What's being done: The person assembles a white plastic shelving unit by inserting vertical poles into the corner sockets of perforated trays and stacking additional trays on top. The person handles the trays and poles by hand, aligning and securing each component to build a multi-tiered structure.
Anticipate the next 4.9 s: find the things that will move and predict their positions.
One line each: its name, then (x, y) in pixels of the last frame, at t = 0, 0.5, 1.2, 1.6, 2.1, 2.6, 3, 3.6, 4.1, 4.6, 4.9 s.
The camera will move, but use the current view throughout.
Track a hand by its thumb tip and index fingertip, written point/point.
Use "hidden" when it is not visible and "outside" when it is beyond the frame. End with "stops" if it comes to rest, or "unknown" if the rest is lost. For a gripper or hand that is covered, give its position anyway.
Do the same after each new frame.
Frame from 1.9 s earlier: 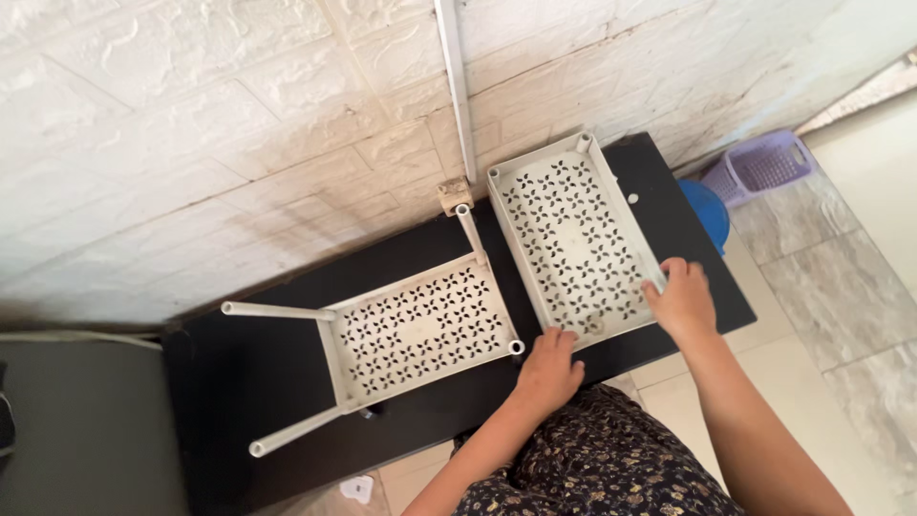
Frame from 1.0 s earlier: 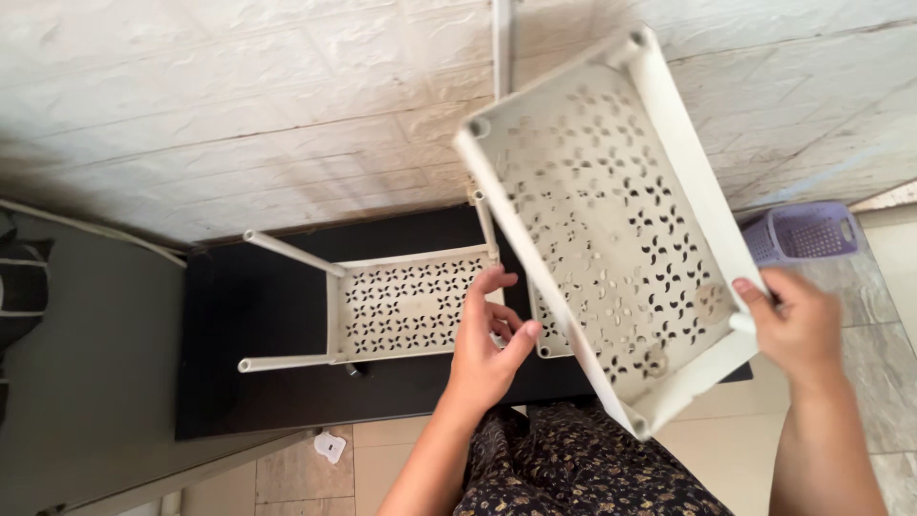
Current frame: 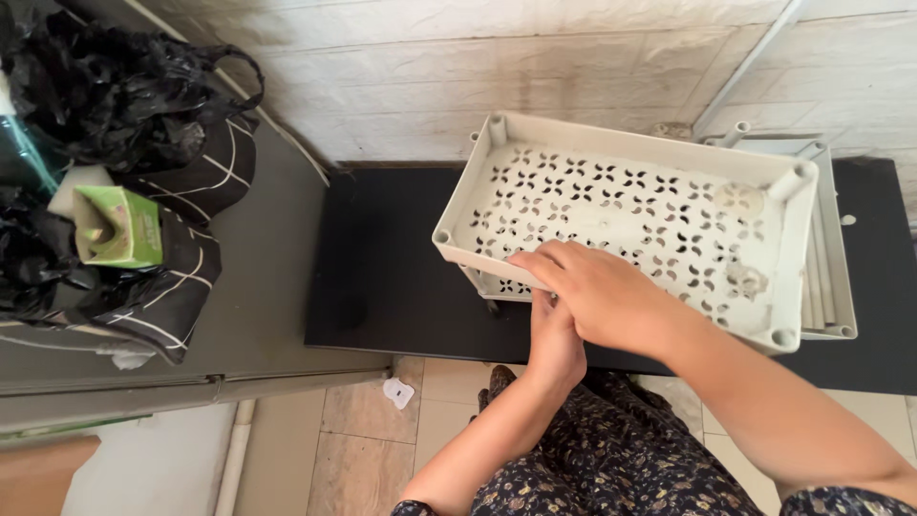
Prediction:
white perforated plastic tray: (623, 229) (615, 233) (616, 214) (626, 202) (621, 209) (627, 214) (622, 213) (623, 210) (622, 208) (647, 199) (650, 200)
left hand: (581, 284)/(570, 263) (510, 302)/(502, 291) (449, 294)/(427, 270) (468, 272)/(465, 260) (469, 272)/(464, 260) (471, 272)/(464, 260) (470, 273)/(455, 259) (464, 272)/(464, 257) (456, 280)/(430, 257) (683, 299)/(712, 277) (764, 300)/(774, 286)
right hand: (571, 305)/(520, 257) (579, 296)/(546, 273) (511, 275)/(512, 268) (514, 271)/(511, 266) (513, 281)/(514, 274) (524, 287)/(517, 278) (508, 289)/(507, 272) (471, 274)/(486, 260) (489, 279)/(491, 262) (738, 301)/(757, 283) (777, 302)/(833, 274)

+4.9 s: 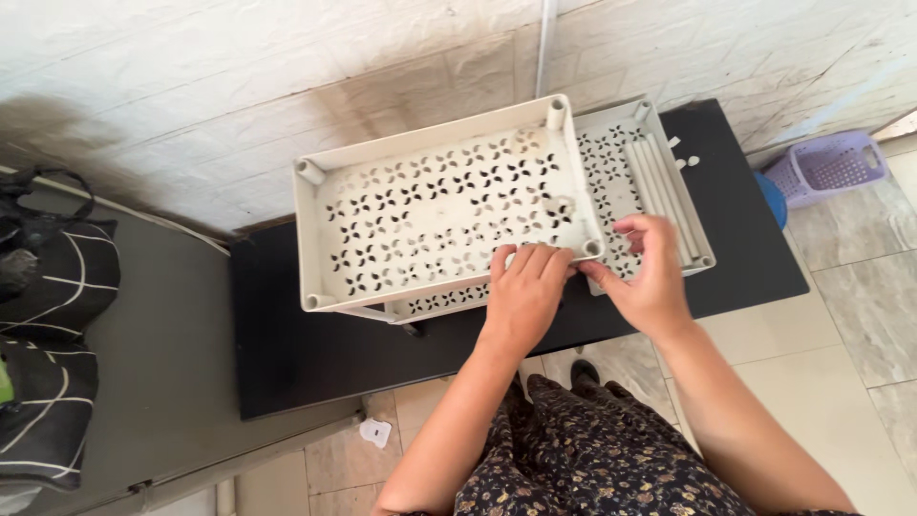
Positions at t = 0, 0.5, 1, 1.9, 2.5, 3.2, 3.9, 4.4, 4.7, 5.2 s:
white perforated plastic tray: (444, 209) (446, 203) (444, 206) (433, 209) (457, 193) (456, 198) (436, 194) (418, 197) (419, 202) (414, 193)
white wheeled base tray with four posts: (473, 280) (473, 280) (473, 280) (464, 283) (471, 270) (482, 254) (467, 296) (453, 300) (453, 300) hidden
left hand: (567, 269)/(567, 255) (561, 252)/(564, 251) (557, 256)/(562, 254) (551, 257)/(557, 256) (526, 301)/(522, 299) (547, 302)/(561, 264) (457, 346)/(478, 309) (476, 334)/(485, 315) (481, 337)/(477, 312) (477, 330)/(469, 326)
right hand: (584, 267)/(615, 229) (576, 261)/(567, 247) (574, 262)/(564, 254) (566, 233)/(560, 208) (561, 285)/(558, 260) (589, 233)/(587, 214) (514, 331)/(507, 319) (493, 332)/(481, 325) (506, 316)/(509, 303) (486, 329)/(486, 320)

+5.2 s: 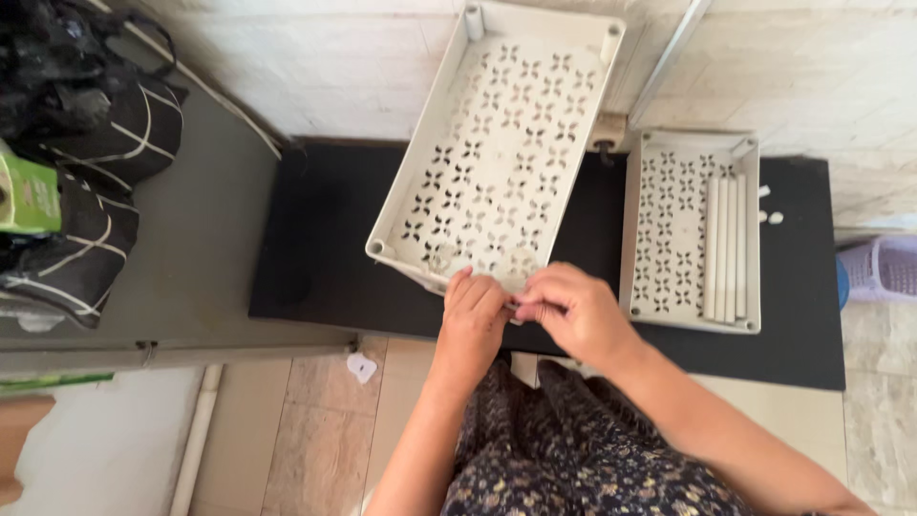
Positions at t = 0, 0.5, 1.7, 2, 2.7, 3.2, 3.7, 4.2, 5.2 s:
white perforated plastic tray: (499, 151) (492, 149) (506, 177) (509, 172) (504, 173) (502, 172) (500, 173) stops
left hand: (511, 306)/(506, 300) (530, 297)/(517, 281) (536, 257)/(547, 239) (572, 264)/(590, 234) (621, 260)/(668, 228) (629, 256)/(638, 215) (625, 259)/(614, 218) (618, 265)/(621, 223) (456, 198)/(449, 176)
right hand: (522, 308)/(526, 300) (526, 296)/(523, 280) (607, 258)/(615, 246) (670, 259)/(671, 239) (619, 263)/(621, 251) (640, 229)/(648, 204) (637, 219)/(642, 194) (639, 217)/(645, 198) (522, 222)/(509, 193)

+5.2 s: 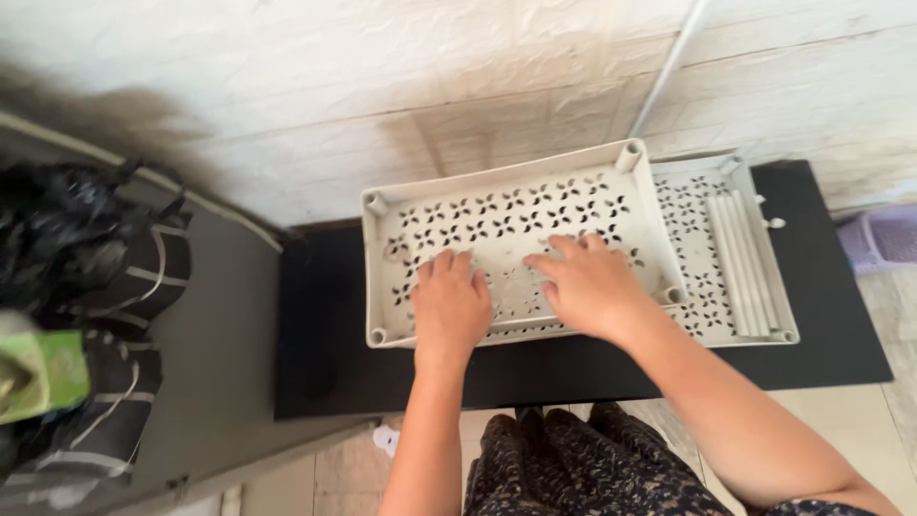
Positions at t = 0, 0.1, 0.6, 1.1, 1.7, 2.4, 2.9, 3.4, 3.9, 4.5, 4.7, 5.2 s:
white perforated plastic tray: (516, 249) (519, 244) (542, 250) (542, 250) (542, 250) (542, 250) (520, 242) (526, 239) (509, 242) stops
white plastic pole: (726, 265) (726, 265) (726, 265) (726, 265) (737, 255) outside (771, 154) (749, 193) (743, 213) (752, 214) (747, 233) (760, 221)
left hand: (479, 276)/(467, 254) (480, 274)/(468, 253) (501, 282)/(502, 265) (749, 375)/(764, 354) (743, 332)/(740, 308) (837, 263)/(838, 231) (687, 279)/(698, 256) (723, 281)/(712, 249) (685, 289)/(682, 269) (668, 309)/(644, 293) (666, 310)/(639, 306) (668, 305)/(643, 301)
right hand: (550, 286)/(529, 259) (556, 289)/(531, 259) (608, 300)/(601, 274) (756, 320)/(761, 310) (750, 321)/(759, 316) (805, 265)/(816, 236) (693, 278)/(689, 260) (688, 285)/(695, 255) (711, 277)/(698, 269) (790, 255)/(724, 279) (746, 280)/(701, 285) (782, 257)/(735, 278)

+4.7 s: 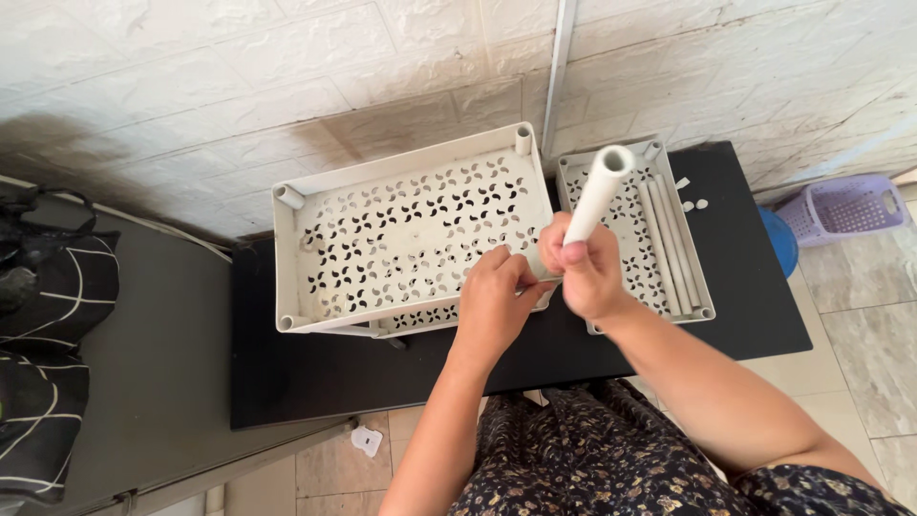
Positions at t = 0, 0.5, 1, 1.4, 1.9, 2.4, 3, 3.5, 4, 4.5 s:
white plastic pole: (587, 212) (588, 201) (589, 211) (578, 220) (548, 228) stops
white plastic pole: (659, 249) (659, 249) (659, 249) (659, 249) (659, 249) (658, 241) (696, 250) (398, 370) (248, 302) (135, 269)
left hand: (549, 289)/(523, 286) (551, 284)/(527, 282) (552, 284)/(524, 283) (555, 286)/(527, 285) (643, 342)/(642, 326) (659, 343)/(657, 328) (635, 348)/(629, 318) (407, 402)/(398, 381) (288, 334)/(232, 304) (294, 319)/(255, 285)
right hand: (577, 254)/(563, 263) (594, 232)/(586, 254) (616, 237)/(580, 267) (590, 248)/(564, 267) (644, 262)/(651, 258) (662, 296)/(668, 291) (640, 320)/(643, 303) (382, 402)/(376, 390) (247, 320)/(246, 309) (212, 319)/(213, 304)

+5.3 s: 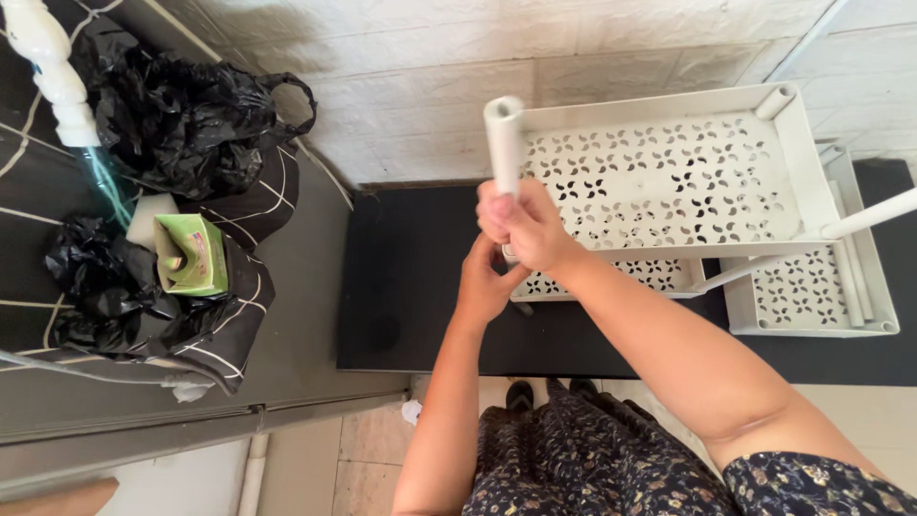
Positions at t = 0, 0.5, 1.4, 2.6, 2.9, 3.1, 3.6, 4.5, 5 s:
white perforated plastic tray: (666, 175) (676, 193) (678, 186) (774, 188) (774, 188) (774, 188) (774, 188) (716, 191) (642, 196)
white wheeled base tray with four posts: (608, 265) (608, 265) (608, 265) (608, 265) (608, 265) (608, 265) (608, 265) (600, 262) (580, 278)
white plastic pole: (877, 212) (877, 212) (877, 212) (877, 212) (877, 212) (877, 212) (877, 212) (831, 236) (583, 287)
white plastic pole: (506, 175) (509, 155) (513, 167) (559, 201) (559, 201) (559, 201) (559, 201) (547, 117) (489, 37)
white plastic pole: (850, 269) (850, 269) (850, 269) (850, 269) (850, 269) (850, 269) (809, 247) outside outside
left hand: (531, 262)/(513, 229) (537, 257)/(523, 227) (544, 252)/(527, 219) (818, 357)/(838, 347) (888, 348)/(907, 333) (886, 345)/(898, 330) (914, 330)/outside (804, 290)/(801, 280) (630, 337)/(621, 322)
right hand: (508, 198)/(512, 223) (483, 196)/(517, 212) (484, 174)/(500, 219) (879, 302)/(878, 306) (865, 314)/(865, 318) (849, 318)/(861, 305) (811, 305)/(823, 301) (810, 251)/(805, 231) (797, 268)/(792, 227)

